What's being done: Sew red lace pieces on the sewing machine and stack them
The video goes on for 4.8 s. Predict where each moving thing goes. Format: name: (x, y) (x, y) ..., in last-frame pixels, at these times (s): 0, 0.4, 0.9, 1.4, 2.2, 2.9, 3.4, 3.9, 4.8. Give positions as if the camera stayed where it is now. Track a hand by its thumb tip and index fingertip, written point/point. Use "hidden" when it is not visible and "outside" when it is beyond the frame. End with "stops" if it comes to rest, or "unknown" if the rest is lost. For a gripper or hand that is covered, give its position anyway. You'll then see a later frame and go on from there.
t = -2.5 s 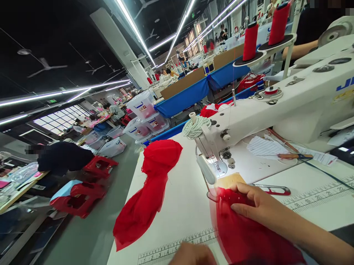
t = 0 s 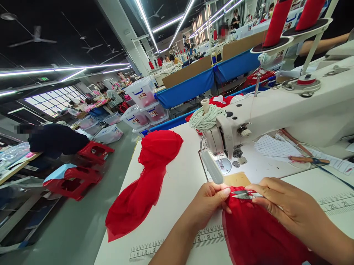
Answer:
red lace piece: (254, 232) (258, 239) (257, 245) (257, 251) (254, 250) (237, 233) (238, 242) (238, 252) (243, 248)
red-handled thread snips: (250, 195) (251, 199) (281, 192) (306, 187) stops
left hand: (236, 189)/(232, 204) (249, 204)/(251, 209) outside (234, 232)/(241, 230) (215, 207)/(223, 206) (228, 221)/(225, 225) (241, 255)/(233, 251) (229, 229)/(233, 226) (223, 207)/(224, 206)
right hand: (254, 200)/(246, 195) (240, 203)/(233, 192) unknown

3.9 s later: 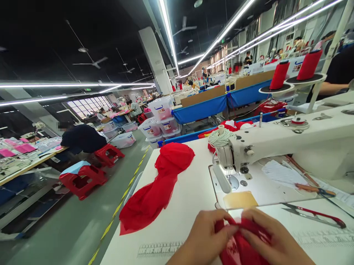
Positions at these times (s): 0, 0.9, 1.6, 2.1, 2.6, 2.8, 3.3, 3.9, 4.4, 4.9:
red lace piece: (241, 249) (246, 249) (243, 249) (259, 234) (254, 224) (255, 223) (251, 216) (251, 217) (256, 221) (256, 222)
left hand: (234, 229)/(238, 229) (230, 213)/(231, 212) (231, 210)/(235, 214) (233, 192)/(229, 191) (226, 183)/(231, 185) (240, 206)/(233, 188) (238, 204)/(232, 187) (235, 200)/(232, 185) stops
right hand: (240, 223)/(243, 231) (232, 215)/(235, 210) (246, 215)/(240, 218) (247, 192)/(238, 191) (247, 194)/(234, 192) (243, 196)/(232, 190) (247, 190)/(235, 188) (249, 186)/(238, 189) (248, 187)/(240, 191) (251, 189)/(237, 188)

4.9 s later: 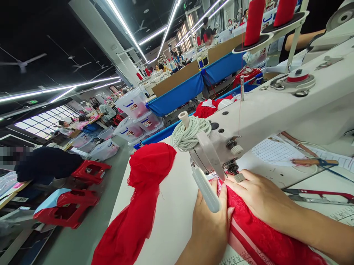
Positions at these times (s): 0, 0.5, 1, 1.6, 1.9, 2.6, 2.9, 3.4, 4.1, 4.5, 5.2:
red lace piece: (260, 234) (261, 234) (262, 236) (262, 232) (263, 229) (262, 229) (264, 229) (263, 225) (263, 224) stops
left hand: (227, 206)/(222, 184) (227, 205)/(224, 185) (245, 223)/(225, 184) (251, 232)/(224, 185) (256, 240)/(226, 190) (252, 238)/(226, 189) (249, 229)/(225, 187) (249, 232)/(228, 189) (242, 228)/(228, 189) (247, 229)/(227, 187) (247, 226)/(227, 188)
right hand: (246, 188)/(229, 190) (247, 188)/(230, 191) (237, 187)/(228, 188) (240, 193)/(230, 192) (239, 192)/(229, 191) (241, 189)/(228, 184) (236, 188)/(228, 182) (238, 190)/(239, 197) (237, 186)/(238, 192) (235, 185)/(237, 192) (241, 183)/(235, 190)

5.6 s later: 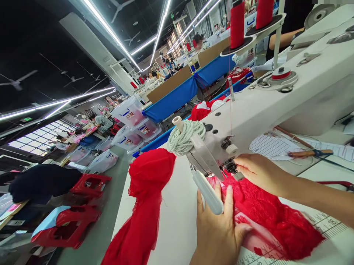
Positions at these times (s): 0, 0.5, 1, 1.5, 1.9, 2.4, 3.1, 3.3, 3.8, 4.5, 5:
red lace piece: (265, 217) (265, 216) (265, 216) (267, 219) (293, 250) outside (261, 252) (260, 251) (259, 250) (256, 250) (254, 252)
left hand: (249, 223)/(230, 188) (249, 223)/(230, 188) (246, 223)/(230, 188) (247, 224)/(230, 188) outside/(250, 223) (234, 212)/(234, 224) (233, 212)/(234, 213) (235, 214)/(234, 211) (234, 214)/(232, 212) (232, 213)/(233, 207) (231, 213)/(232, 208)
right hand: (234, 164)/(240, 175) (234, 163)/(241, 174) (233, 164)/(238, 176) (237, 167)/(232, 172) (248, 186)/(249, 196) (255, 205)/(238, 197) (246, 202)/(238, 186) (246, 199)/(237, 186) (247, 198)/(239, 189) (244, 200)/(235, 189) (244, 202)/(233, 189)

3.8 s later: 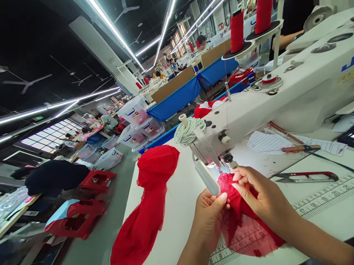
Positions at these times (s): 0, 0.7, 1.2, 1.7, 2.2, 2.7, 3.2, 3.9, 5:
left hand: (228, 194)/(227, 194) (227, 193)/(228, 190) (226, 193)/(227, 191) (223, 190)/(223, 193) (230, 195)/(227, 187) (227, 193)/(226, 188) (222, 190)/(222, 192) (225, 190)/(226, 195) (225, 192)/(224, 190)
right hand: (240, 182)/(233, 174) (237, 183)/(230, 175) (237, 185)/(229, 175) (237, 190)/(233, 181) (237, 192)/(230, 177) (239, 190)/(230, 177) (243, 188)/(232, 176) stops

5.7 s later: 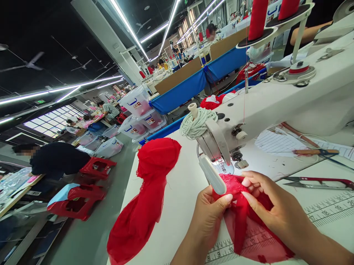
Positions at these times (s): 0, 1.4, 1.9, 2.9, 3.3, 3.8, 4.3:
red lace piece: (250, 223) (249, 224) (248, 221) (252, 207) (247, 211) (272, 228) (254, 211)
left hand: (235, 195)/(234, 190) (233, 194)/(234, 194) (230, 191)/(230, 194) (229, 192)/(234, 203) (228, 199)/(225, 196) (228, 200)/(240, 209) (236, 200)/(239, 193)
right hand: (249, 190)/(242, 176) (247, 191)/(240, 178) (249, 189)/(240, 177) (250, 214)/(235, 215) (252, 211)/(242, 213) (250, 184)/(243, 180) (254, 201)/(242, 194)

